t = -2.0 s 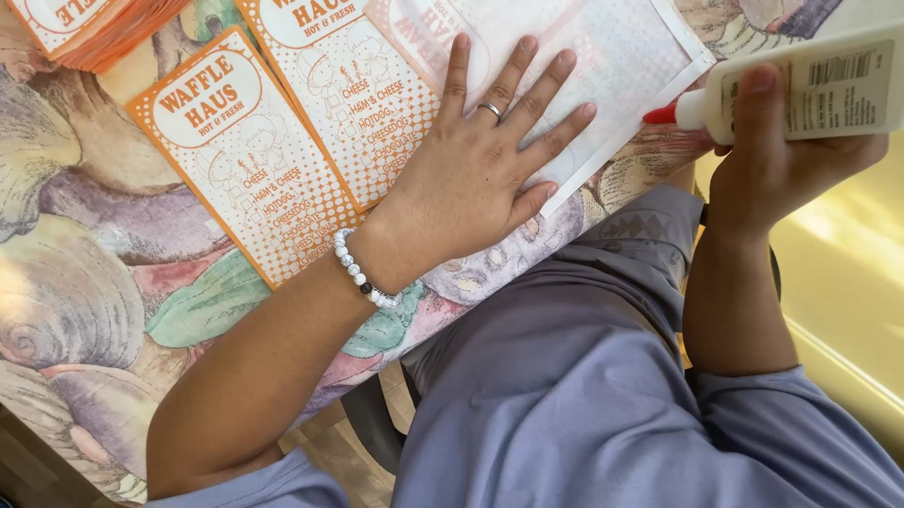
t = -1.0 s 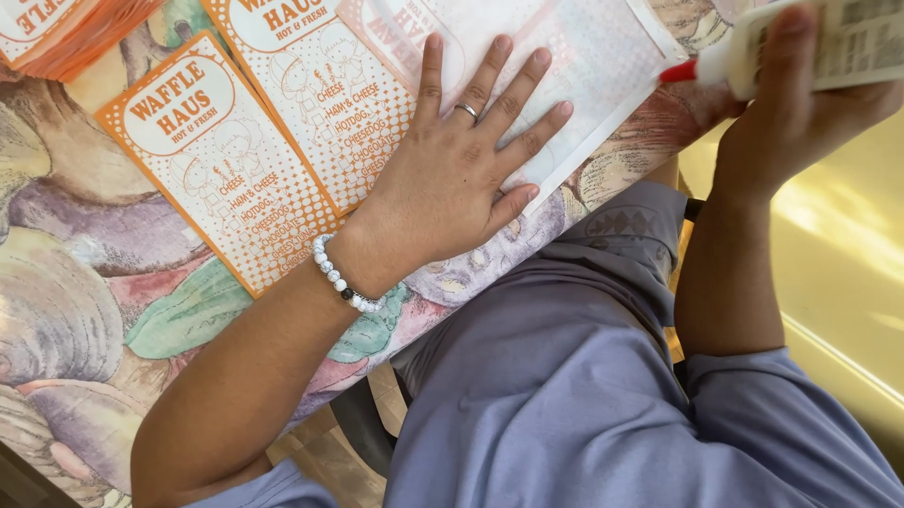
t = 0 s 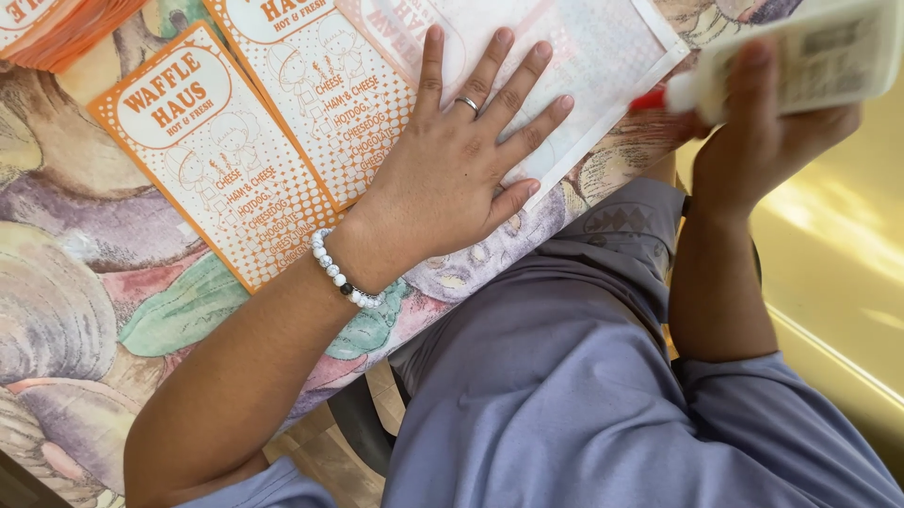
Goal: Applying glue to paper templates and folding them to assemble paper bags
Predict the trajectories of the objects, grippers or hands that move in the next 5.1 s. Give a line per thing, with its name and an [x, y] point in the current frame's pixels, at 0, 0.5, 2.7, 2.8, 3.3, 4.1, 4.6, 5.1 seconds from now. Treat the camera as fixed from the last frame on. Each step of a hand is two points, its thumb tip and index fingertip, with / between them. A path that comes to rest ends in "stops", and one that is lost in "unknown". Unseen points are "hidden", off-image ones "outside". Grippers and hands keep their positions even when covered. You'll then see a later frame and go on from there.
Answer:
white glue bottle with red nozzle: [791, 66] outside hidden outside stops
orange and white paper bag template: [523, 40] [523, 40] [601, 105] [614, 130] [599, 137] [641, 210] [643, 219] [635, 228]
left hand: [541, 189]/[575, 99] [537, 200]/[577, 120] [509, 219]/[533, 231] [457, 204]/[505, 189] [545, 185]/[568, 115] [615, 227]/[612, 143] [582, 227]/[588, 204] [575, 219]/[585, 197]
right hand: [757, 37]/[781, 65] outside/[863, 32] outside/[709, 8] [681, 79]/[708, 84] [676, 185]/[680, 153] [654, 209]/[845, 65] [671, 176]/outside [713, 195]/outside

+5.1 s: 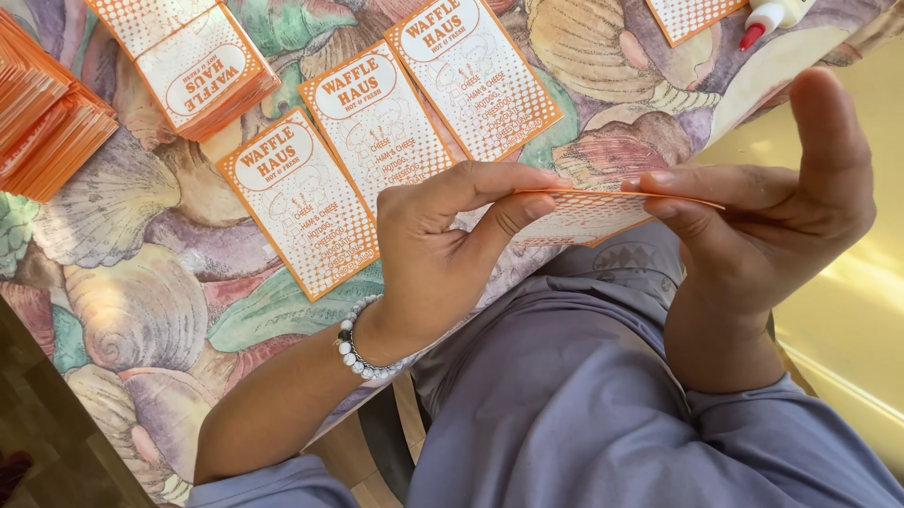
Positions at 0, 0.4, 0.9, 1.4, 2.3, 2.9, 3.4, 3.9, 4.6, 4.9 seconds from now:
orange and white paper bag template: [600, 214] [598, 214] [565, 217] [575, 183] [558, 200] [615, 178] [625, 168] [629, 167] [626, 171] [627, 176]
left hand: [546, 195]/[551, 181] [536, 199]/[538, 197] [540, 198]/[539, 192] [511, 160]/[502, 162] [444, 167]/[445, 151] [515, 153]/[505, 154] [512, 147]/[501, 148] [509, 149]/[499, 152] [512, 148]/[502, 148] [521, 153]/[514, 162]
right hand: [663, 196]/[816, 89] [670, 192]/[763, 94] [565, 183]/[584, 183] [591, 184]/[625, 110] [601, 208]/[661, 67] [705, 161]/[803, 54] [731, 128]/[867, 28] [760, 115]/[900, 26] [753, 112]/[865, 32] [735, 97]/[790, 55]

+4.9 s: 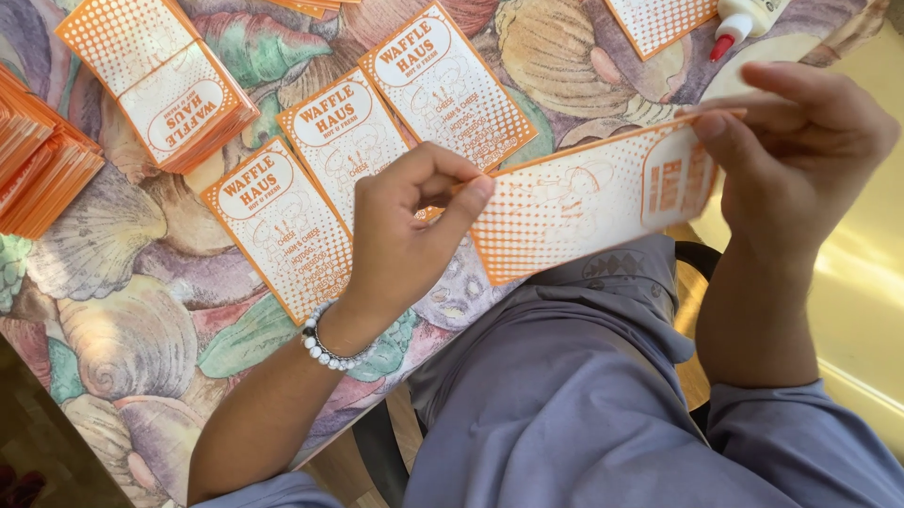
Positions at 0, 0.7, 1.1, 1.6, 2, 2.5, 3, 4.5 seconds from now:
orange and white paper bag template: [593, 198] [568, 198] [568, 198] [568, 198] [568, 198] [595, 106] hidden [661, 2]
left hand: [486, 180]/[480, 189] [547, 273]/[544, 206] [543, 274]/[539, 212] [526, 285]/[522, 221] [529, 284]/[525, 221] [522, 283]/[515, 211] [510, 278]/[519, 229] [493, 266]/[484, 263]
right hand: [698, 115]/[749, 73] [598, 171]/[546, 170] [634, 143]/[581, 139] [604, 180]/[538, 166] [691, 125]/[672, 109] [645, 144]/[703, 65] unknown

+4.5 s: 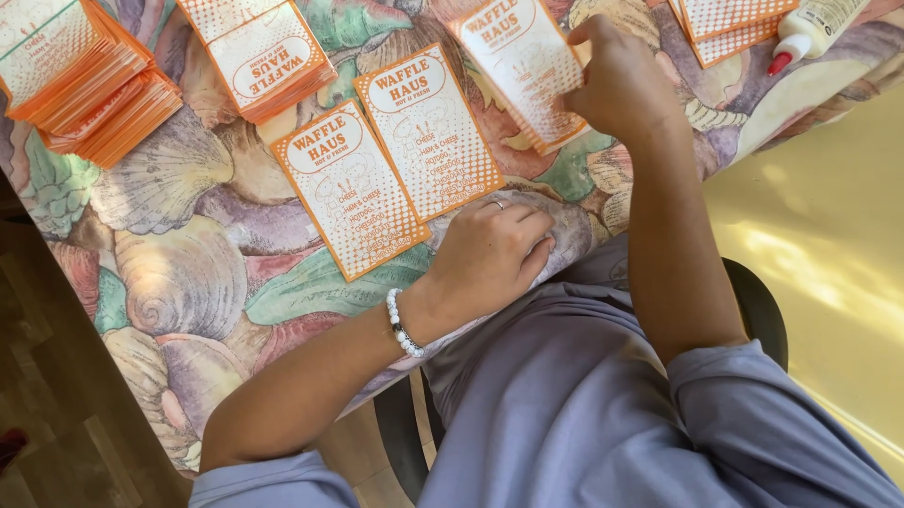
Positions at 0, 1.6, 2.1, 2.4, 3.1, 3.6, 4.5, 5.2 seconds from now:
white glue bottle with red nozzle: [825, 18] [825, 18] [750, 80] [710, 114] [626, 183] [625, 184] [650, 171] [676, 154]
orange and white paper bag template: [523, 68] [584, 95] [586, 103] stops
left hand: [548, 242]/[539, 239] [525, 212]/[546, 175] [530, 221]/[550, 193] [528, 224]/[549, 200] [539, 227]/[541, 209] stops
right hand: [563, 105]/[572, 45] [638, 119]/[626, 66] unknown

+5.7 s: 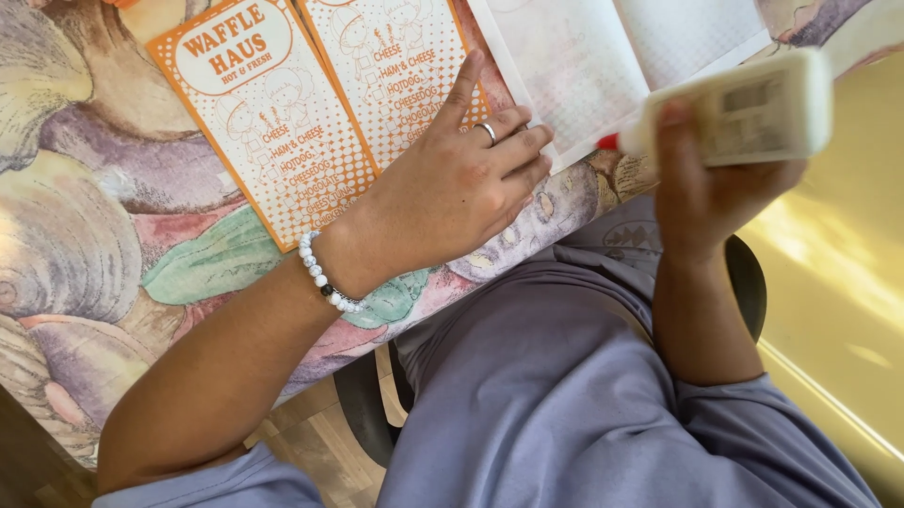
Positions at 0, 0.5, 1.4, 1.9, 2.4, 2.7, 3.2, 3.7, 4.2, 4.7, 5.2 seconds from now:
white glue bottle with red nozzle: [727, 113] [750, 103] [805, 84] [855, 62] outside [874, 73] [868, 60] [862, 48] [697, 145] [827, 47] [816, 111]
orange and white paper bag template: [619, 28] [619, 28] [619, 28] [622, 31] [626, 33] [616, 46] [618, 47] [621, 47] [543, 11] [588, 10] [587, 25]
left hand: [538, 188]/[541, 163] [536, 193]/[543, 163] [599, 115]/[552, 134] unknown
right hand: [671, 92]/[721, 117] [696, 86]/[744, 88] [756, 60]/[793, 62] [832, 39]/[823, 57] outside [831, 48]/[878, 50] unknown

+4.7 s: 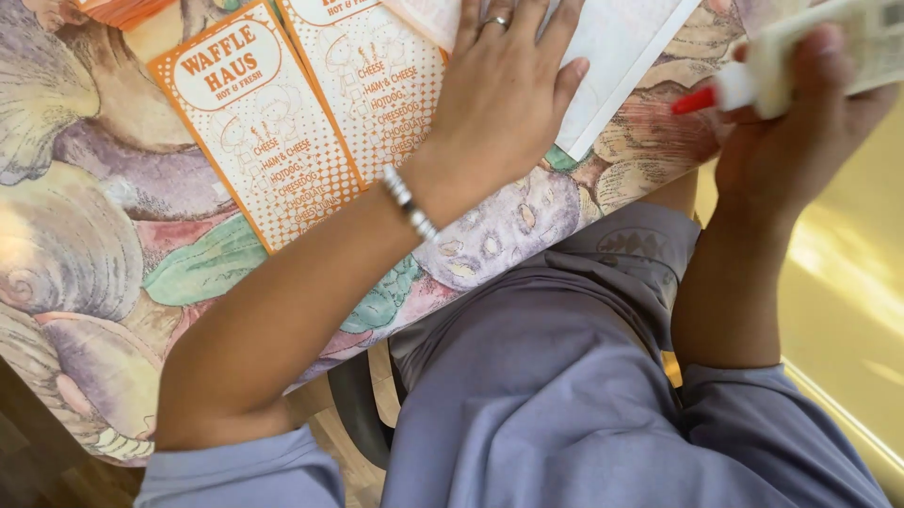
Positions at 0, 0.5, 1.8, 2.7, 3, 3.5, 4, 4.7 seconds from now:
white glue bottle with red nozzle: [822, 56] [809, 122] [663, 178] [781, 115] [780, 115] [802, 98] [848, 76] [825, 88]
orange and white paper bag template: [579, 21] [578, 37] [556, 65] stops
left hand: [587, 66]/outside [570, 139]/[609, 61] [549, 192]/[573, 119] stops
right hand: [815, 40]/[827, 32] [756, 125]/[801, 96] [610, 168]/[659, 151] [734, 102]/[811, 107] [744, 104]/[829, 112] [773, 66]/[795, 66] [828, 46]/[858, 45] [796, 63]/[840, 73]

